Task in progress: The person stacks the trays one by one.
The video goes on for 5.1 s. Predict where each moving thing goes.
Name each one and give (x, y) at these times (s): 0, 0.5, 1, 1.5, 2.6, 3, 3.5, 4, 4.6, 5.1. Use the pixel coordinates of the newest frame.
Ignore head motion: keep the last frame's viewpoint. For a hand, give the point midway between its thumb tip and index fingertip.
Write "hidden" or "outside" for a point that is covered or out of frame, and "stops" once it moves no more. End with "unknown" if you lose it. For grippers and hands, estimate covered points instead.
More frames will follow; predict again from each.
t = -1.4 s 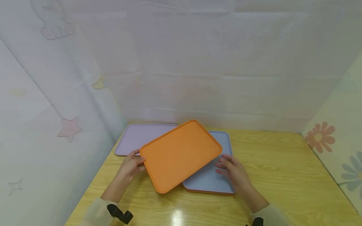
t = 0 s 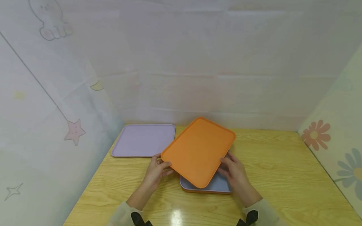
orange tray: (199, 151) (204, 155) (206, 158) stops
left hand: (163, 158) (171, 151) (178, 147) (178, 147) (180, 148) (179, 148) (167, 144) (141, 136) (121, 135) (117, 139)

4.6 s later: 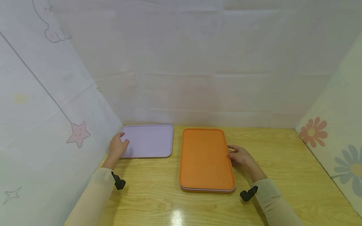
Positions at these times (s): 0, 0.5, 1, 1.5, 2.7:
left hand: (120, 136) (116, 141) (114, 145) (112, 151) (111, 146)

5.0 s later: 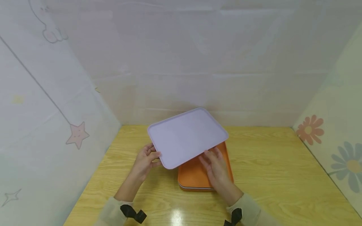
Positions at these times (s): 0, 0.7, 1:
lavender tray: (187, 136) (197, 137) (200, 138)
left hand: (155, 149) (168, 154) (166, 150)
right hand: (206, 148) (213, 145) (216, 144)

